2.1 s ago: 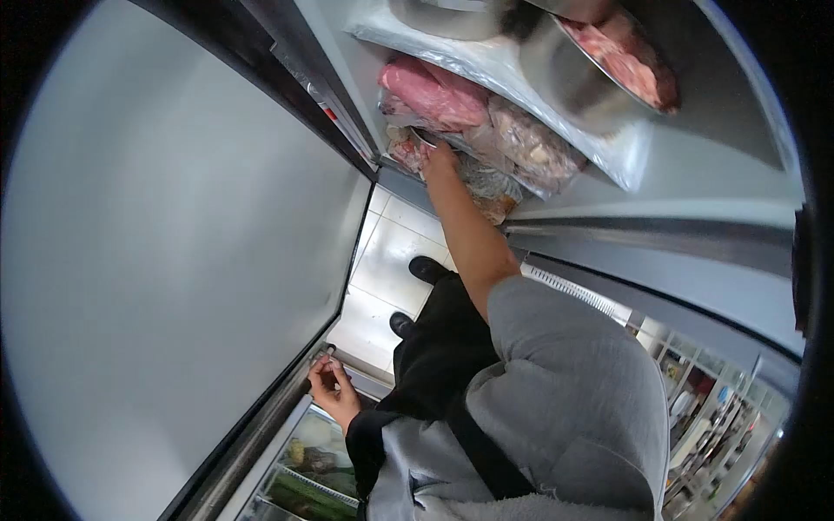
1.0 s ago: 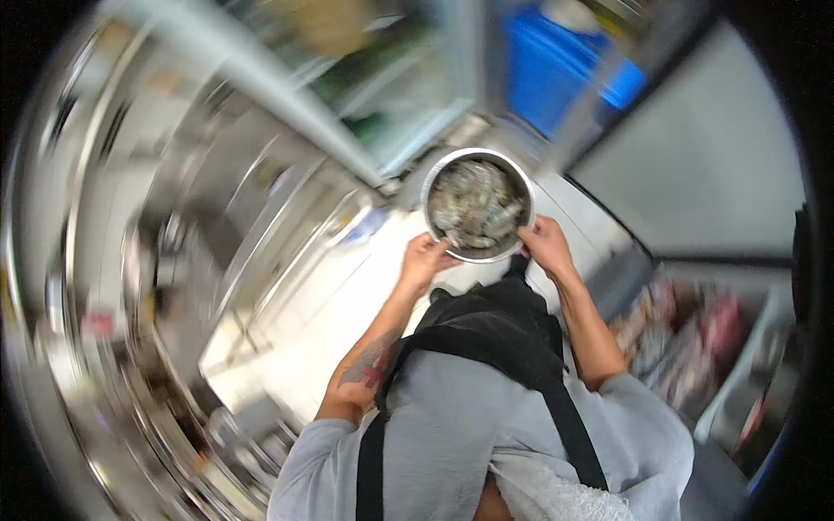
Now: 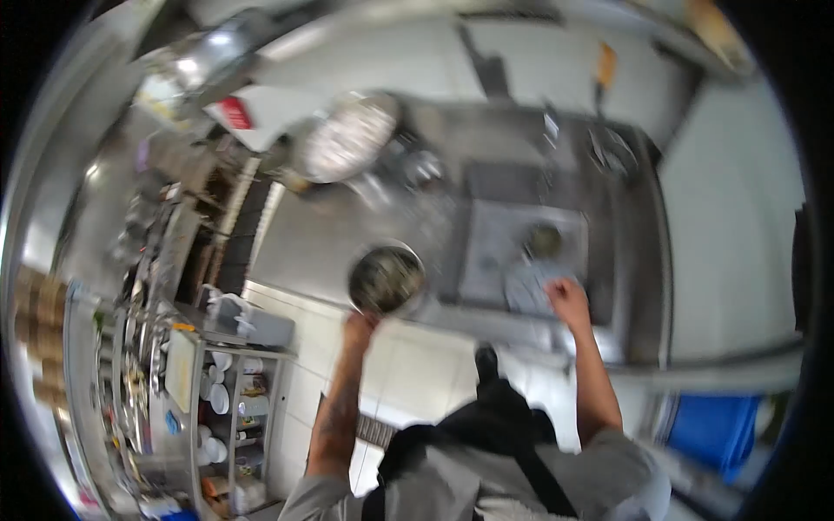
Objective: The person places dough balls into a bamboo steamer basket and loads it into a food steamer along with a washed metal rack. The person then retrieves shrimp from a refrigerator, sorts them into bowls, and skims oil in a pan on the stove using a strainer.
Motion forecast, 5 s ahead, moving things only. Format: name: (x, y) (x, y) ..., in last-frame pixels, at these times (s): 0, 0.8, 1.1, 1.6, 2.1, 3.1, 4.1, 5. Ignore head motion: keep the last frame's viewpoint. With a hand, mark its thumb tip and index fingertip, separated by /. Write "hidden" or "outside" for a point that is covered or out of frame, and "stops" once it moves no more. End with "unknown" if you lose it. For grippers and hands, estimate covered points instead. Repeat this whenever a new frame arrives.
small steel mixing bowl: hidden (160, 335) (160, 335) (160, 335) (157, 332) (157, 332) (329, 235) (332, 250)
left hand: (368, 313)/(370, 318) (211, 360)/(209, 363) (179, 346)/(183, 350) (160, 334)/(160, 335) (151, 332)/(151, 332) (169, 337)/(166, 334) (310, 242)/(319, 241) (288, 251)/(290, 254)
right hand: (545, 288)/(547, 288) (357, 208)/(361, 206) (266, 305)/(270, 303) (315, 344)/(321, 342) (321, 352)/(328, 349) (315, 343)/(325, 341) (342, 260)/(348, 250) (345, 236)/(358, 232)

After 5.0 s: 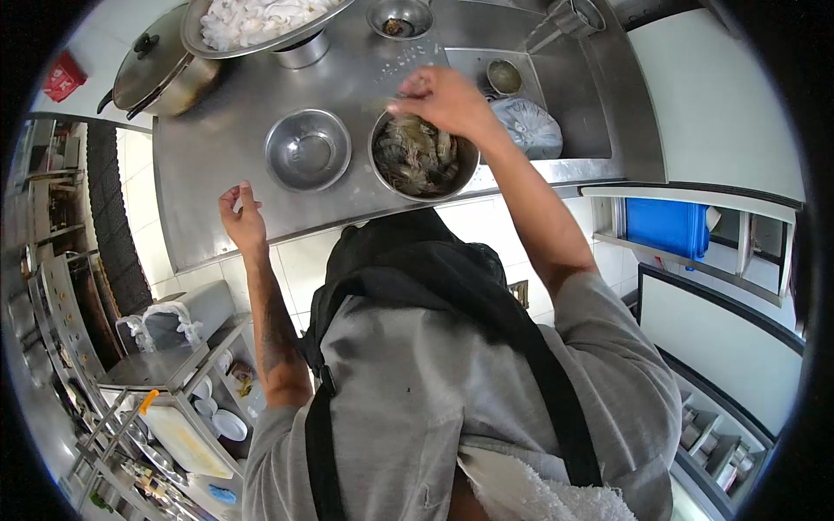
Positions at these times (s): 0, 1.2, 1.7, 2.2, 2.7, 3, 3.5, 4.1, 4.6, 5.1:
deep steel pot of shrimp: (424, 152) (424, 152) (424, 152) (424, 152) (424, 152) (424, 152) (545, 170) (664, 324) (669, 366) (648, 375)
bunch of raw shrimp: hidden (413, 146) (346, 139) (307, 149) hidden hidden hidden hidden hidden hidden
raw shrimp: (405, 130) (307, 149) (307, 149) hidden hidden hidden hidden hidden hidden hidden
raw shrimp: hidden hidden hidden hidden (340, 106) (311, 158) hidden hidden hidden hidden
left hand: (245, 183)/(242, 189) (265, 203)/(262, 207) (259, 200)/(254, 204) (262, 205)/(260, 209) (294, 212)/(310, 223) (403, 200)/(397, 193) (541, 212)/(536, 202) (663, 314)/(663, 313) (673, 356)/(671, 354) (647, 376)/(644, 375)
right hand: (404, 105)/(415, 96) (416, 180)/(430, 161) (416, 117)/(420, 117) (425, 129)/(428, 125) (384, 82)/(399, 62) (542, 190)/(550, 181) (606, 285)/(615, 271) (618, 378)/(616, 380) (594, 380)/(585, 387) (601, 360)/(590, 367)

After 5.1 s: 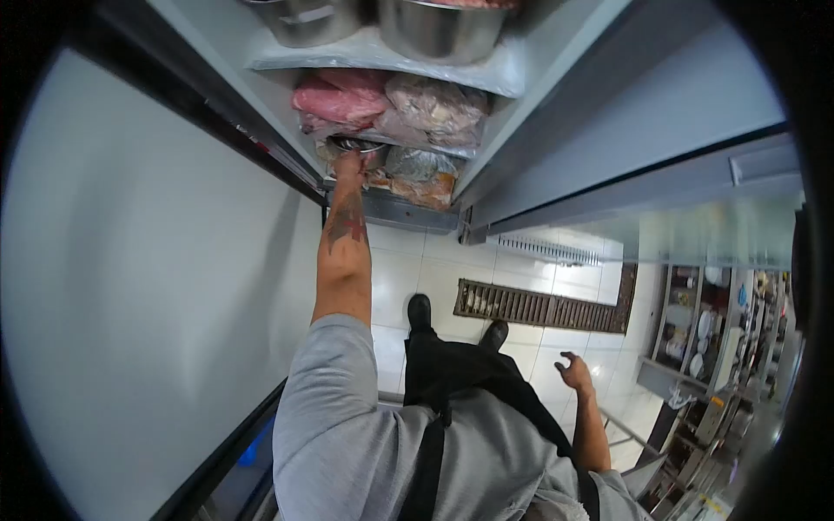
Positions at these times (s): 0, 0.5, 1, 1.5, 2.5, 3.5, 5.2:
small steel mixing bowl: (612, 503) (612, 503) (612, 503) (612, 503) (716, 417) (747, 408) hidden
long metal ladle: hidden hidden hidden hidden hidden (756, 419) (750, 364)
solid refrigerator door: (163, 274) (318, 252) hidden hidden hidden hidden hidden
left hand: (354, 144)/(358, 146) (412, 319)/(407, 321) (570, 333)/(560, 330) (625, 324)/(615, 318) (714, 401)/(712, 399) (733, 423)/(734, 420) (747, 374)/(746, 370)
right hand: (555, 363)/(564, 351) (552, 414)/(553, 416) (597, 404)/(598, 400) (632, 468)/(633, 465) (705, 428)/(702, 428) (672, 450)/(669, 452) (706, 427)/(705, 427)

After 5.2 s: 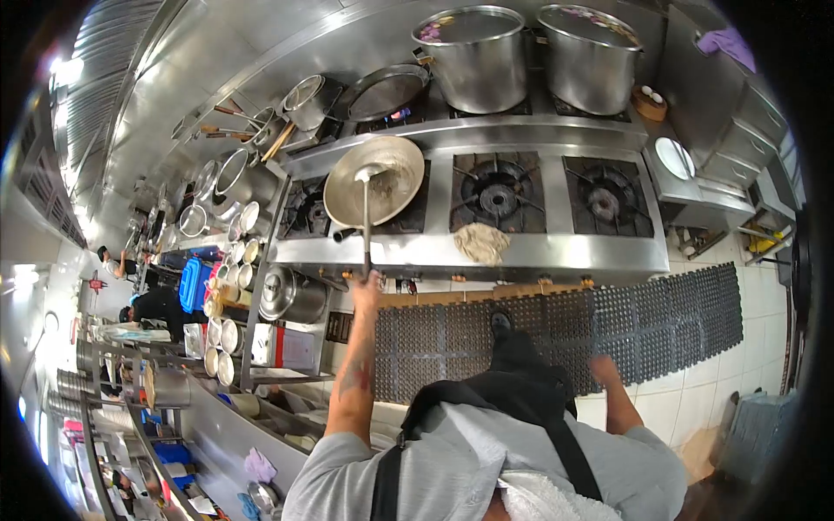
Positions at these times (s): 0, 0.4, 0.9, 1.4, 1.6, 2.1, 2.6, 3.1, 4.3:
long metal ladle: (366, 219) (400, 200) (405, 205) stops
round mesh strainer: (304, 92) (304, 92) (304, 92) (313, 72) (340, 72) (371, 90) (393, 90) (380, 90) (382, 95)
left hand: (380, 272)/(375, 277) (333, 221)/(339, 226) (250, 127)/(269, 131) (287, 115)/(293, 116) (307, 108)/(311, 109) (335, 117)/(341, 122) (342, 117)/(348, 119) (315, 125)/(322, 126) (338, 122)/(341, 124)
right hand: (586, 362)/(587, 360) (437, 225)/(431, 243) (489, 286)/(488, 291) (437, 392)/(436, 394) (442, 366)/(446, 366) (453, 385)/(453, 385) (463, 364)/(465, 363) (455, 360)/(455, 360) (457, 365)/(458, 363)

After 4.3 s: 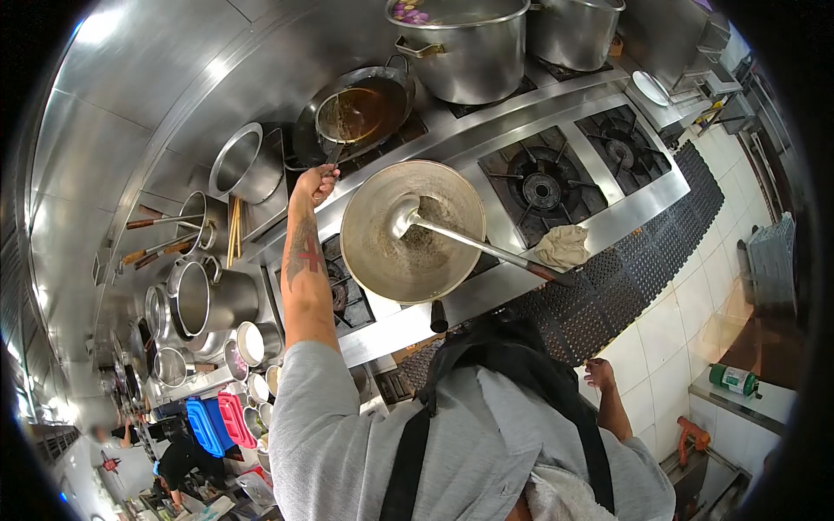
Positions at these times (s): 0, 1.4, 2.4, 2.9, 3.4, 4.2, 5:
round mesh strainer: (351, 116) (281, 130) (359, 106) (354, 121) (289, 65) (242, 113) (220, 172)
left hand: (328, 171)/(336, 172) (262, 195)/(272, 190) (328, 159)/(336, 161) (304, 189)/(316, 189) (256, 150)/(269, 145) (234, 177)/(242, 170) (223, 217)/(222, 219)
right hand: (589, 366)/(587, 363) (575, 360)/(574, 358) (583, 363)/(580, 361) (574, 368)/(570, 363) (569, 365)/(567, 365) (565, 357)/(564, 359) (559, 358)/(556, 360)

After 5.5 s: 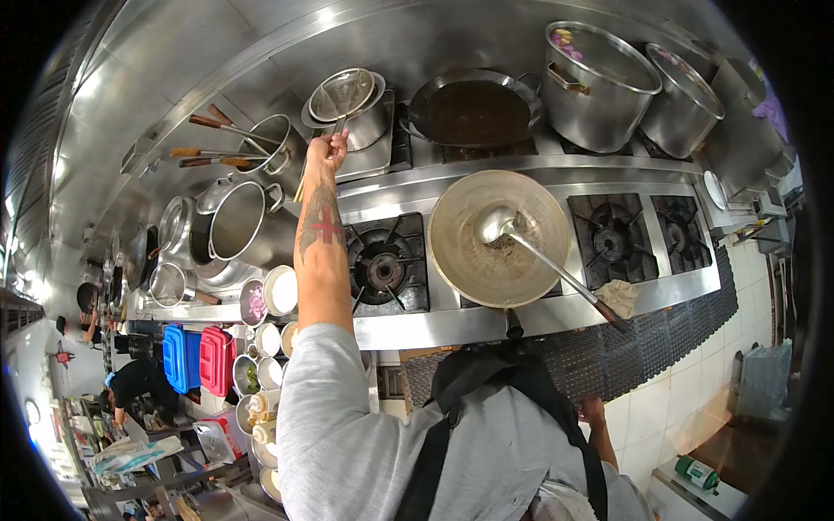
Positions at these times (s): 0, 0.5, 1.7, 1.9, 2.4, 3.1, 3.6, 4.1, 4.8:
left hand: (326, 134)/(341, 134) (331, 279)/(361, 257) outside/(654, 515) outside outside outside unknown
right hand: (578, 402)/(577, 402) (616, 385)/(620, 381) (593, 484)/(587, 479) outside outside outside unknown

